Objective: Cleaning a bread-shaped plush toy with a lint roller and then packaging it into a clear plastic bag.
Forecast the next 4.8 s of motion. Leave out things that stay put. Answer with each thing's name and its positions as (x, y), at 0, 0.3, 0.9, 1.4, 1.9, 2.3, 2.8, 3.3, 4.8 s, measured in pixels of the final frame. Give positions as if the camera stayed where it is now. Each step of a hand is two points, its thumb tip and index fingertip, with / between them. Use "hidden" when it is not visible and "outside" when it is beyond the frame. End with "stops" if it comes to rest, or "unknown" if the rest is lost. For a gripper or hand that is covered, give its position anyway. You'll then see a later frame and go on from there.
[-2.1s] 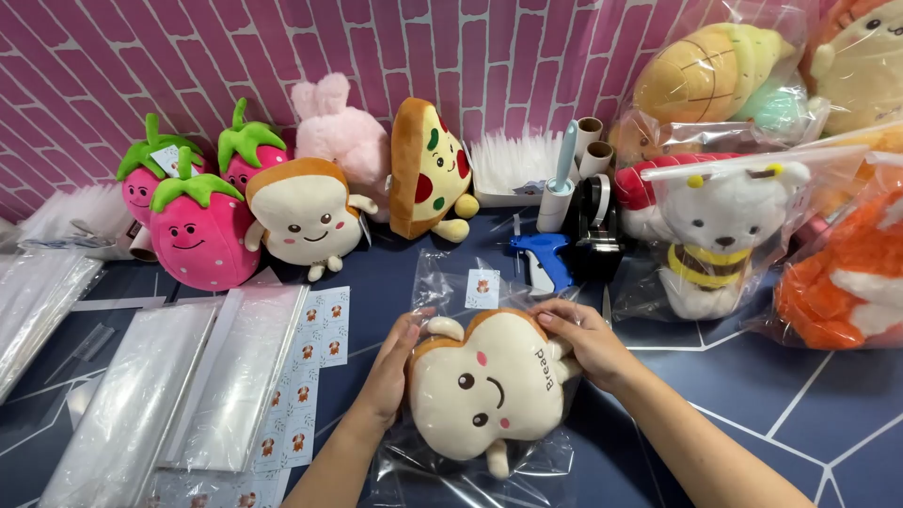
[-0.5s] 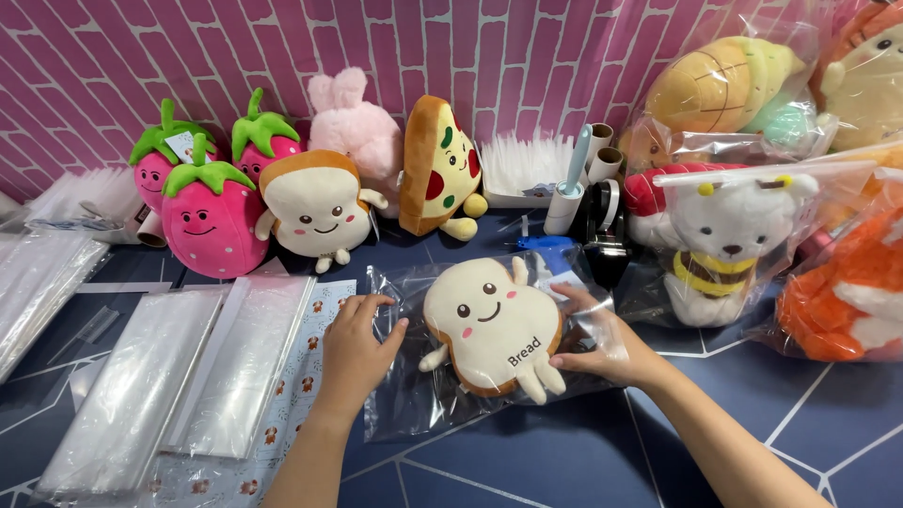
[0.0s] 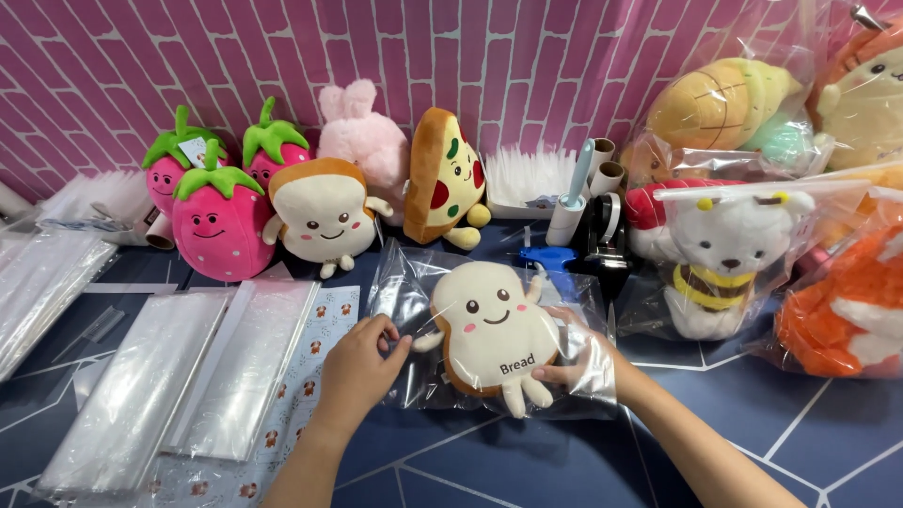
bread-shaped plush toy: (492, 332) (487, 324) (471, 326) (465, 328) (465, 325) (437, 330) (450, 332) (434, 336) (450, 316)
clear plastic bag: (494, 336) (483, 332) (482, 331) (489, 340) (486, 338) (484, 339) (483, 339) (485, 343) (494, 291)
left hand: (407, 341)/(394, 348) (385, 328)/(376, 336) (385, 332)/(379, 336) (382, 331)/(379, 333) (367, 317)/(365, 313) (367, 321)/(371, 328) (400, 336)/(383, 301) (398, 340)/(381, 303) (421, 354)/(401, 299)
right hand: (533, 375)/(537, 309) (541, 367)/(553, 312) (517, 411)/(506, 377) (527, 369)/(522, 370) (533, 350)/(530, 341) (526, 385)/(498, 355) (508, 367)/(510, 366) (502, 405)/(476, 385) (550, 343)/(534, 318)

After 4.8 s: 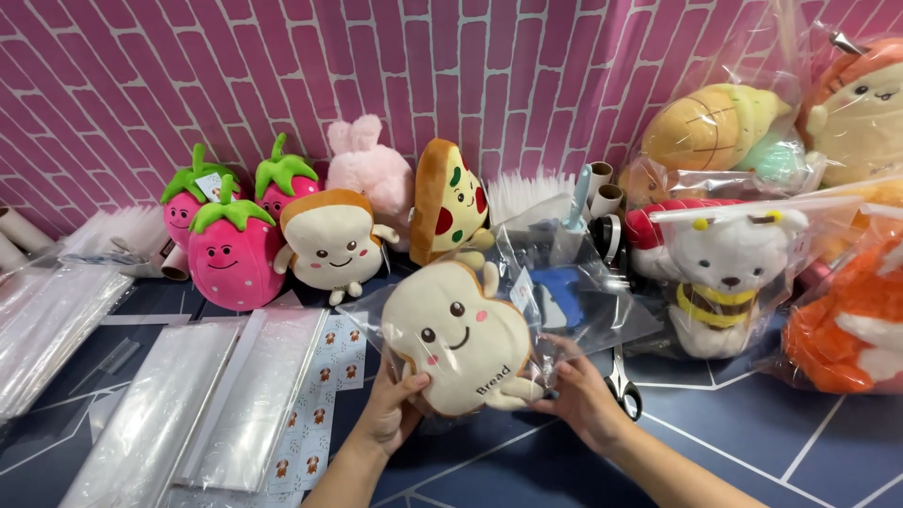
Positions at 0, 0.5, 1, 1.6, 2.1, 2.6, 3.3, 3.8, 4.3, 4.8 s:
bread-shaped plush toy: (459, 339) (488, 345) (504, 373) (497, 375) (506, 363) (504, 339) (496, 349) (501, 354) (507, 366) (513, 360)
clear plastic bag: (501, 313) (507, 295) (510, 329) (490, 332) (507, 329) (510, 296) (513, 311) (521, 305) (522, 321) (519, 305)
left hand: (431, 377)/(410, 323) (402, 376)/(429, 328) (462, 359)/(453, 311) (435, 341)/(443, 326) (463, 373)/(439, 325) (472, 395)/(432, 318) (470, 382)/(450, 324) (473, 384)/(454, 332) (481, 386)/(464, 327) (461, 371)/(458, 327)
right hand: (557, 364)/(541, 339) (576, 317)/(575, 325) (578, 308)/(567, 322) (571, 332)/(565, 342) (579, 336)/(581, 339) (586, 328)/(581, 336) (572, 334)/(571, 343) (590, 337)/(575, 306) (560, 326)/(562, 332) (592, 284)/(580, 279)

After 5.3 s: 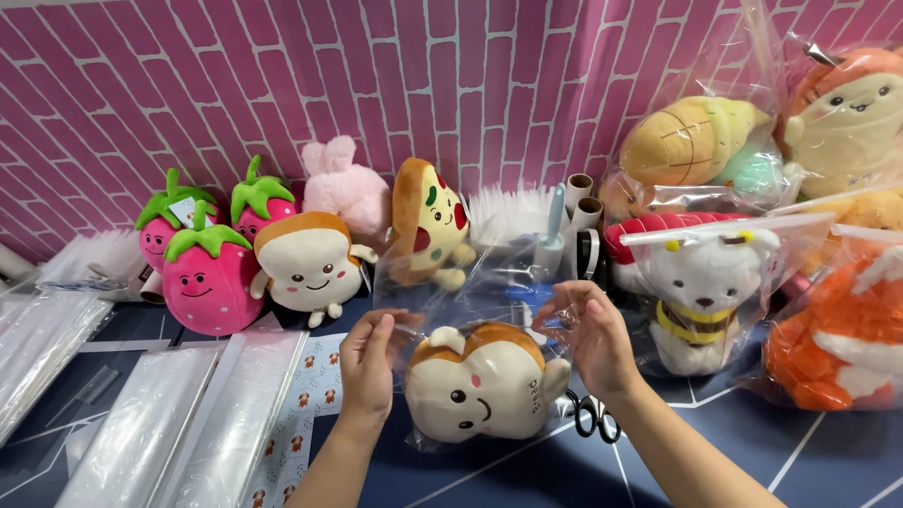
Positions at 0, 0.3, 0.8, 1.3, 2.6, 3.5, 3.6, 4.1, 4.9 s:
bread-shaped plush toy: (477, 382) (476, 375) (472, 401) (462, 409) (453, 372) (455, 357) (454, 358) (456, 353) (460, 353)
clear plastic bag: (477, 339) (476, 335) (473, 349) (466, 363) (464, 333) (462, 328) (461, 328) (465, 328) (470, 325)
left hand: (387, 318)/(405, 318) (367, 301)/(386, 305) (366, 297)/(382, 286) (367, 301)/(386, 301) (338, 288)/(359, 276) (334, 294)/(330, 277) (334, 295)/(331, 284) (326, 301)/(355, 285) (363, 309)/(365, 294)
right hand: (587, 305)/(557, 295) (579, 291)/(573, 296) (580, 295)/(572, 300) (578, 305)/(568, 272) (594, 271)/(583, 269) (611, 274)/(609, 267) (610, 275)/(611, 266) (613, 275)/(615, 261) (600, 288)/(612, 254)

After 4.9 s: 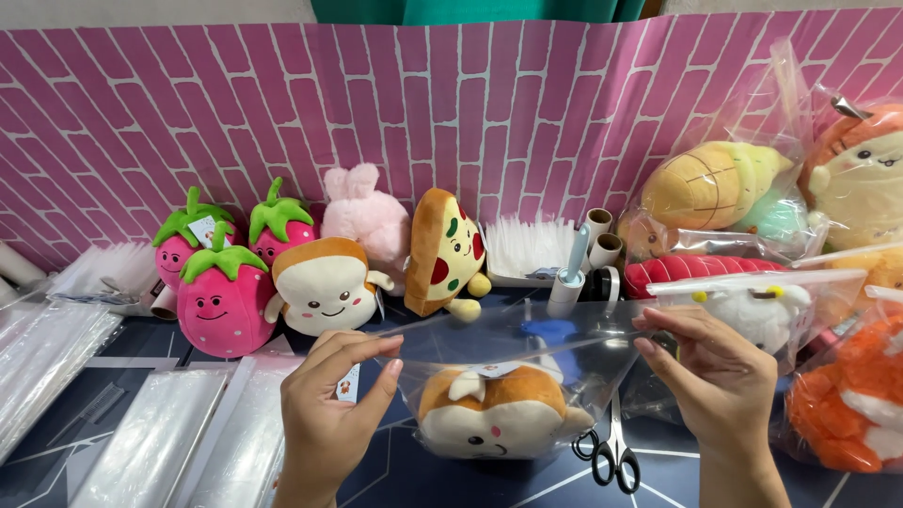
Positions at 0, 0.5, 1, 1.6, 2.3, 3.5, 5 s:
bread-shaped plush toy: (494, 411) (496, 413) (493, 415) (491, 439) (503, 421) (512, 425) (510, 424)
clear plastic bag: (505, 381) (507, 386) (501, 397) (501, 416) (510, 400) (521, 406) (519, 413)
left hand: (396, 360)/(399, 345) (396, 362)/(397, 332) (390, 366)/(392, 364) (380, 362)/(381, 349) (373, 355)/(372, 356) (397, 356)/(417, 355) (403, 359)/(420, 356)
right hand: (637, 347)/(651, 314) (636, 350)/(652, 321) (639, 340)/(644, 336) (652, 354)/(653, 318) (664, 341)/(662, 335) (674, 341)/(642, 337) (652, 370)/(640, 360)

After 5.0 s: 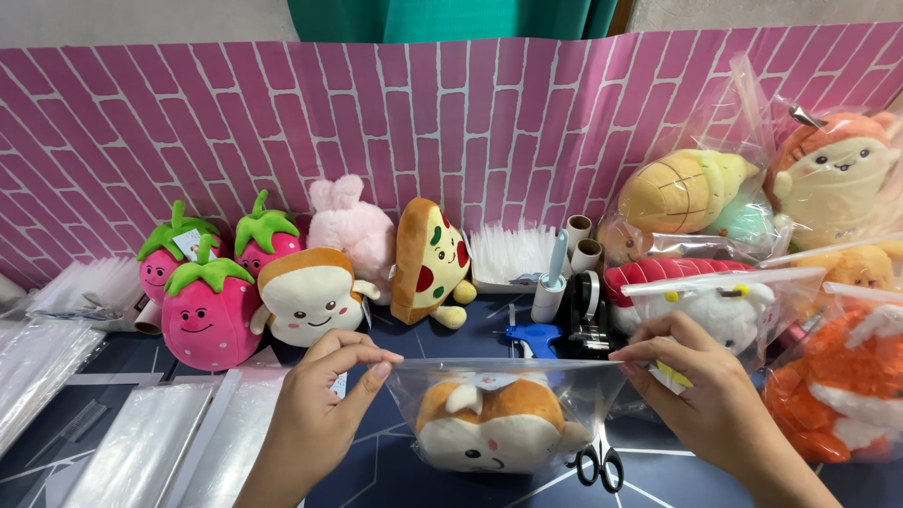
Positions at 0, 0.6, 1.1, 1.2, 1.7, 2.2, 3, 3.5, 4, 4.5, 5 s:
left hand: (386, 364)/(403, 361) (379, 355)/(389, 336) (374, 362)/(402, 364) (377, 367)/(404, 368) (399, 399)/(407, 387) (387, 374)/(398, 372) (381, 366)/(389, 360) (377, 367)/(404, 374) (399, 389)/(408, 377) (381, 367)/(396, 353) (384, 365)/(371, 359)
right hand: (626, 367)/(614, 359) (643, 352)/(633, 338) (643, 347)/(615, 350) (644, 351)/(612, 353) (626, 391)/(611, 364) (626, 382)/(613, 374) (625, 354)/(625, 346) (622, 352)/(593, 347) (605, 378)/(594, 354) (622, 363)/(596, 352) (624, 367)/(599, 357)

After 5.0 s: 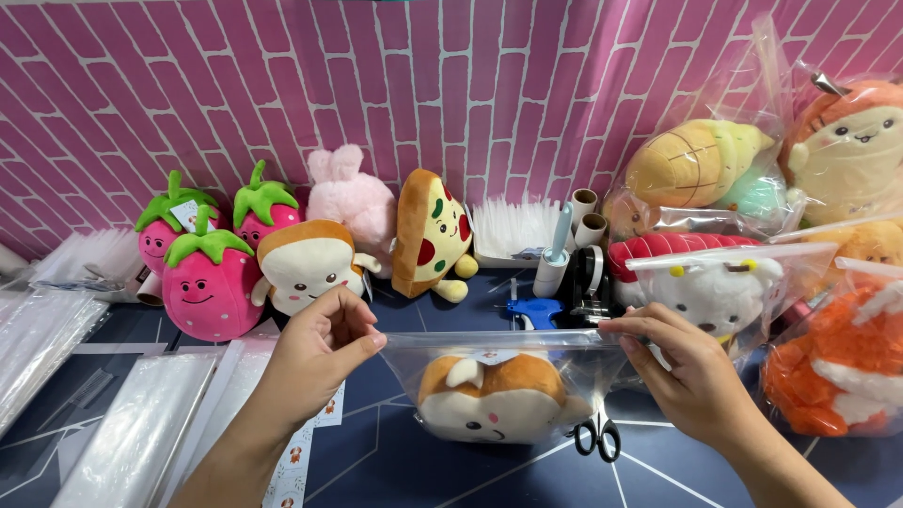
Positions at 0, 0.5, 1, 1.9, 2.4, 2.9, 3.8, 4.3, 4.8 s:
bread-shaped plush toy: (492, 398) (491, 400) (493, 401) (494, 403) (497, 401) (497, 405) (498, 402) (494, 393) (495, 371)
clear plastic bag: (498, 385) (498, 389) (500, 394) (498, 394) (504, 393) (503, 398) (502, 396) (499, 387) (502, 364)
left hand: (383, 336)/(370, 329) (380, 342)/(394, 314) (390, 371)/(406, 335) (389, 358)/(397, 355) (397, 350)/(404, 335) (385, 355)/(404, 367) (414, 380)/(412, 369) (406, 347)/(404, 355) (400, 323)/(404, 331)
right hand: (625, 340)/(600, 330) (626, 337)/(598, 327) (612, 359)/(600, 332) (611, 345)/(593, 322) (634, 335)/(620, 338) (628, 341)/(592, 346) (599, 353)/(586, 340) (598, 342)/(589, 334) (603, 309)/(596, 308)

